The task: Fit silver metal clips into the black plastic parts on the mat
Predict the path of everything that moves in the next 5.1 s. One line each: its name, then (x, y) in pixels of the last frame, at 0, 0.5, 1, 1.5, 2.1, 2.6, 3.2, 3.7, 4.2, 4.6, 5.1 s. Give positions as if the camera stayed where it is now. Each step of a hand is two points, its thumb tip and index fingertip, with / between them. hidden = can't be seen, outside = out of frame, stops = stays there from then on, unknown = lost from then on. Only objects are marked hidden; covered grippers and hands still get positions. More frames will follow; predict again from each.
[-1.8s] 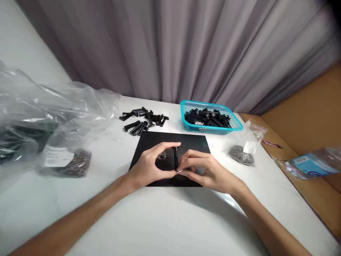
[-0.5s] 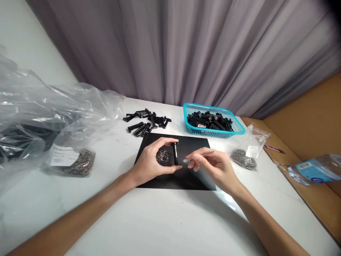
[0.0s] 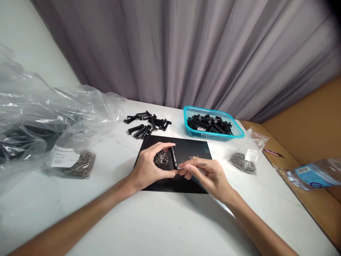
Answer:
black plastic part: (174, 158) (161, 137) (163, 141) (177, 159) (180, 161) (180, 163) (180, 159) (183, 166) (184, 168) stops
thin metal tool: (193, 166) hidden hidden hidden hidden hidden (205, 162) (206, 170) (199, 170) (194, 171) (198, 176)
left hand: (174, 169)/(175, 146) (169, 145)/(161, 129) (172, 149)/(165, 133) (182, 172)/(181, 149) (184, 176)/(182, 152) (184, 178)/(182, 153) (183, 172)/(184, 146) (186, 182)/(185, 153) (187, 182)/(185, 155) (184, 177)/(186, 156) (184, 178)/(187, 155)
right hand: (186, 168)/(179, 171) (197, 156)/(190, 155) (192, 161)/(186, 162) (190, 160)/(189, 162) (191, 159)/(186, 159) (189, 161)/(184, 159) (190, 161)/(191, 163) (195, 158)/(190, 158) (192, 157)/(189, 160) (192, 161)/(186, 161) (191, 161)/(187, 162)

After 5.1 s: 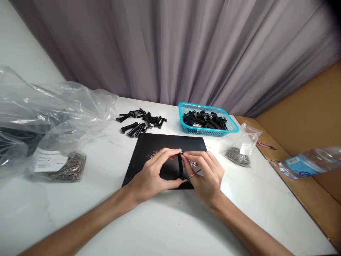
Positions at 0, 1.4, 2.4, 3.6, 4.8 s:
black plastic part: (181, 166) (181, 172) (181, 168) (183, 136) hidden
thin metal tool: (195, 173) hidden (196, 153) hidden hidden
left hand: (180, 176)/(183, 153) (182, 185)/(184, 161) (184, 185)/(183, 158) (164, 151)/(163, 134) (133, 128)/(134, 127)
right hand: (187, 158)/(183, 160) (182, 160)/(187, 161) (193, 151)/(191, 156) (185, 139)/(185, 140) (151, 176)/(146, 163)

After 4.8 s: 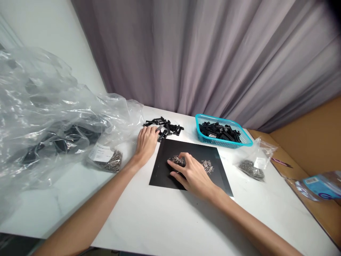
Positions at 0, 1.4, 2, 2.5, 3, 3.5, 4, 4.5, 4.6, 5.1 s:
black plastic part: hidden (189, 157) (194, 157) (198, 161) (198, 163) (200, 167) (199, 168) (199, 164) (198, 162) (195, 161)
thin metal tool: hidden hidden hidden hidden (209, 173) (209, 179) (205, 175) (224, 166) (225, 167) (213, 168)
left hand: (159, 131)/(159, 130) (198, 164)/(192, 162) (200, 173)/(198, 147) (200, 176)/(203, 149) (200, 174)/(203, 152) (199, 178)/(208, 156) (198, 174)/(208, 157) (201, 177)/(202, 153) (200, 175)/(200, 151) (196, 171)/(198, 151)
right hand: (175, 172)/(170, 162) (206, 162)/(202, 164) (205, 163)/(203, 167) (205, 168)/(203, 170) (205, 172)/(200, 174) (206, 178)/(200, 182) (199, 177)/(200, 180) (226, 153)/(211, 165) (222, 155)/(214, 173) (207, 170)/(204, 171)

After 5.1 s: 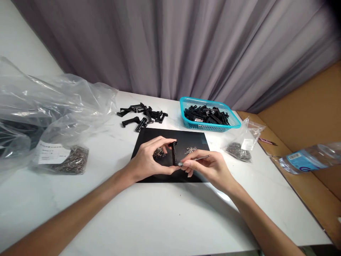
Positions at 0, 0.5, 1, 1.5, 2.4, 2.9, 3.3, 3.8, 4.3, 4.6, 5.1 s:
black plastic part: (174, 154) (171, 149) (169, 143) (173, 148) (172, 148) (174, 149) (176, 154) (178, 156) (179, 159) (179, 160) (182, 162)
thin metal tool: (193, 161) (212, 145) (203, 153) (198, 159) (196, 168) (202, 161) (210, 159) (202, 157) (201, 157) (201, 156) (207, 156)
left hand: (176, 165)/(177, 142) (175, 162)/(173, 138) (175, 155)/(169, 134) (178, 160)/(173, 136) (177, 160)/(173, 137) (178, 162)/(174, 138) (179, 167)/(177, 142) (181, 172)/(178, 146) (183, 174)/(179, 149) (183, 175)/(179, 149) (185, 178)/(182, 149)
right hand: (185, 164)/(183, 165) (207, 141)/(198, 153) (186, 162)/(181, 153) (192, 150)/(190, 151) (191, 167)/(181, 159) (195, 152)/(193, 154) (195, 150)/(196, 154) (194, 154)/(193, 157) (193, 153)/(192, 157) (192, 152)/(190, 147) (192, 152)/(192, 153)

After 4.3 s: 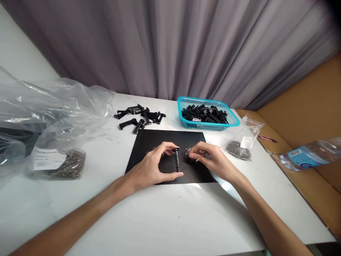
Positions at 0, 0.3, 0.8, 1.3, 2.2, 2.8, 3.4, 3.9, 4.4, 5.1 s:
black plastic part: (177, 160) (177, 161) (180, 163) (181, 166) (180, 164) (180, 167) (179, 163) (180, 164) (178, 168) (178, 162)
thin metal tool: (200, 157) (200, 156) (205, 156) (200, 166) (195, 168) (193, 173) (206, 163) (207, 158) (203, 155) (204, 149)
left hand: (181, 175)/(177, 150) (182, 176)/(178, 150) (183, 179)/(180, 150) (184, 180)/(181, 151) (182, 177)/(179, 151) (182, 177)/(181, 153) (181, 178)/(178, 151) (180, 178)/(181, 152) (178, 179)/(181, 156) (180, 176)/(181, 151)
right hand: (191, 154)/(191, 157) (191, 152)/(188, 147) (190, 153)/(190, 154) (186, 155)/(184, 155) (186, 153)/(182, 156) (187, 156)/(182, 157) (186, 155)/(181, 153) (185, 153)/(183, 153) (181, 157)/(185, 160) (197, 144)/(192, 157)

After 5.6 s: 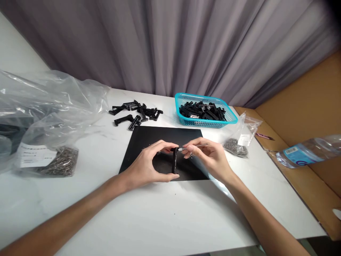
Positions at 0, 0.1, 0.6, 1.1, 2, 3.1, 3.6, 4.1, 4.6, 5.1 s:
black plastic part: (175, 161) (175, 161) (174, 163) (176, 164) (173, 165) (151, 132) (163, 145) (167, 148) (167, 151) (168, 147)
left hand: (177, 175)/(178, 149) (176, 174)/(178, 149) (177, 176)/(176, 152) (178, 178)/(177, 151) (178, 179)/(176, 154) (159, 141)/(153, 125) (166, 161)/(163, 132) (169, 169)/(168, 134) (161, 135)/(170, 139) (162, 137)/(164, 136)
right hand: (189, 147)/(186, 149) (188, 148)/(185, 151) (185, 150)/(180, 153) (191, 147)/(184, 150) (185, 152)/(178, 155) (185, 152)/(177, 148) (183, 151)/(178, 150) (169, 159)/(169, 160) (169, 162)/(170, 162) (174, 157)/(173, 145)

